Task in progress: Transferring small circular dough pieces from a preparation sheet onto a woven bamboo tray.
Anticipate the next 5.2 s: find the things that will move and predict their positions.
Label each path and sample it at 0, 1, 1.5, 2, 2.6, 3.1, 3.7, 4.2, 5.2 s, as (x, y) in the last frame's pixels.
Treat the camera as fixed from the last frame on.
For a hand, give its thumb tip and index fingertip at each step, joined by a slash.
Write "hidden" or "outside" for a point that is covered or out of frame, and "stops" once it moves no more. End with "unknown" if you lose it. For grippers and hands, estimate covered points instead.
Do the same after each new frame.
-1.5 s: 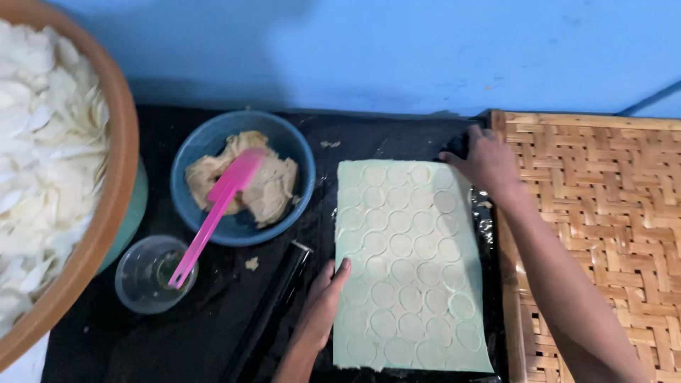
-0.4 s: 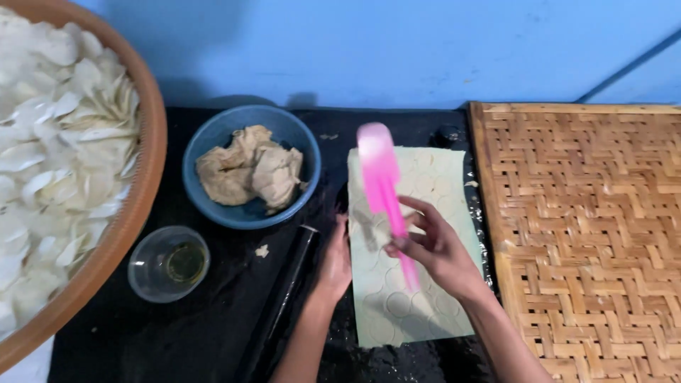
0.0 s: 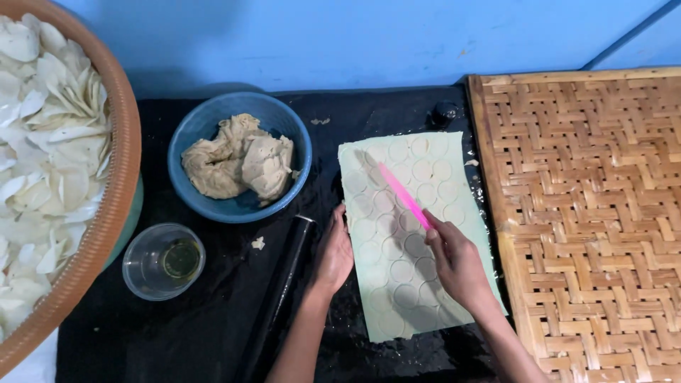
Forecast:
pink spatula: (400, 191) (406, 211) (404, 211) (403, 200) (409, 198) (403, 202) (399, 204) (405, 208) (514, 137)
small dough disc: (358, 184) (358, 184) (358, 184) (358, 184) (358, 184) (366, 186) (363, 186) (369, 189) (493, 105)
right hand: (431, 231)/(425, 210) (420, 243)/(417, 240) (415, 244)/(415, 249) (422, 234)/(423, 232) (433, 223)/(431, 212) (428, 222)/(427, 215) (425, 222)/(418, 230) (435, 229)/(417, 231) (527, 165)/(518, 172)

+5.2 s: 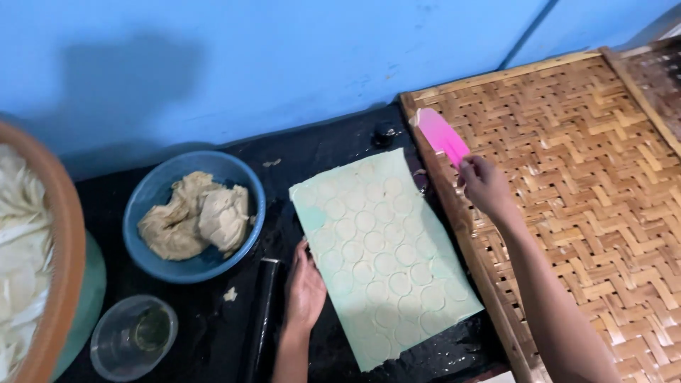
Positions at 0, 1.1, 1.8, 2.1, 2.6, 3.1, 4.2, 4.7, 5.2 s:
pink spatula: (447, 140) (456, 117) (454, 116) (459, 110) (355, 214) (352, 211) (392, 175) (458, 122) (463, 120)
small dough disc: (416, 118) (424, 106) stops
small dough disc: (305, 199) (305, 199) (305, 199) (305, 199) (305, 199) (305, 199) (355, 155) (434, 101) (429, 101)
right hand: (461, 164)/(456, 172) (474, 141)/(475, 127) (468, 135)/(469, 131) (470, 142)/(473, 131) (378, 243)/(378, 226) (374, 242)/(372, 229) (411, 202)/(406, 206) (466, 140)/(468, 140) (468, 137)/(473, 137)

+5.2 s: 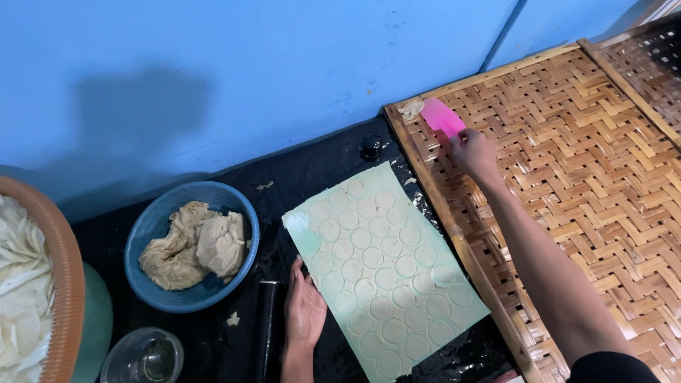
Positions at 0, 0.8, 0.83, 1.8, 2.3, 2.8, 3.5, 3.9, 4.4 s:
pink spatula: (446, 121) (373, 197) (369, 203) (365, 234) (360, 238) (364, 241) (354, 249) (356, 250) (364, 232)
small dough disc: (330, 230) (330, 230) (330, 230) (325, 229) (323, 227) (326, 228) (312, 249) (314, 246) (326, 221)
left hand: (295, 272)/(307, 250) (293, 271)/(302, 250) (293, 271)/(302, 251) (292, 271)/(302, 250) (293, 273)/(302, 254) (293, 270)/(302, 250) (300, 259)/(304, 253) stops
right hand: (452, 138)/(458, 137) (402, 223)/(401, 214) (399, 229)/(399, 218) (390, 260)/(390, 245) (388, 260)/(379, 257) (394, 259)/(381, 259) (386, 264)/(379, 262) (388, 264)/(379, 264) (397, 252)/(386, 250)

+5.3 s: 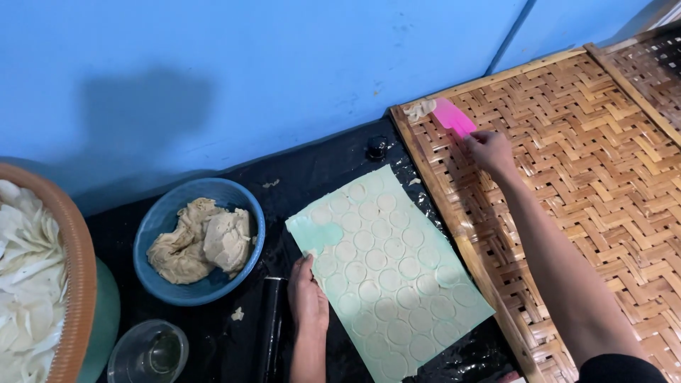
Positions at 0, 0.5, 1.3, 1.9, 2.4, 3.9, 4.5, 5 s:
pink spatula: (456, 120) (454, 114) (370, 208) (363, 212) (363, 207) (363, 208) (359, 215) (369, 209)
small dough disc: (339, 205) (339, 205) (339, 205) (339, 205) (339, 205) (339, 205) (322, 208) (331, 200)
left hand: (306, 257)/(314, 248) (298, 257)/(315, 247) (283, 257)/(305, 243) (286, 257)/(307, 241) stops
right hand: (468, 137)/(472, 135) (462, 131)/(469, 121) (395, 238)/(395, 221) (384, 239)/(384, 224) (385, 236)/(383, 221) (388, 234)/(387, 219) (383, 236)/(382, 227) (397, 231)/(388, 230)

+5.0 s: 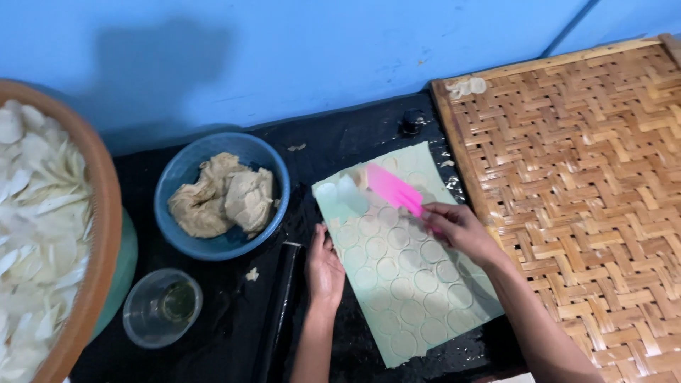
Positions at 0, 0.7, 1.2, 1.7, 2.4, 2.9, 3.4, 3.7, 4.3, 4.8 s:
pink spatula: (399, 193) (512, 103) (518, 108) (469, 138) (420, 192) (416, 188) (415, 187) (416, 190) stops
small dough disc: (362, 178) (492, 79) (488, 85) stops
right hand: (426, 218)/(416, 217) (518, 126)/(519, 126) (522, 130)/(527, 130) (482, 170)/(489, 159) (438, 224)/(443, 214) (431, 217)/(437, 206) (432, 218)/(440, 209) (433, 219)/(439, 211) (434, 223)/(440, 215) (431, 226)/(439, 218)

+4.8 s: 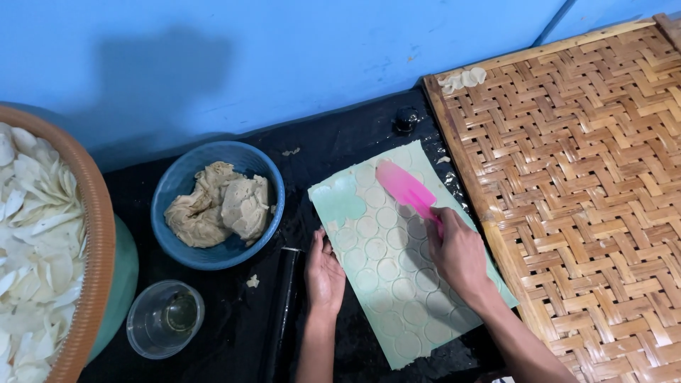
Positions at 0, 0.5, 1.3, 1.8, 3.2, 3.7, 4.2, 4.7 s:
pink spatula: (411, 190) (408, 187) (424, 172) (521, 92) (435, 169) (428, 180) (423, 180) (422, 178)
small dough disc: (366, 176) (369, 174) (389, 153) (500, 67) (494, 71) stops
right hand: (428, 223)/(436, 214) (427, 217)/(432, 205) (449, 202)/(443, 203) (525, 115)/(526, 118) (455, 199)/(461, 187) (449, 209)/(452, 198) (443, 206)/(443, 201) (444, 203)/(439, 208)

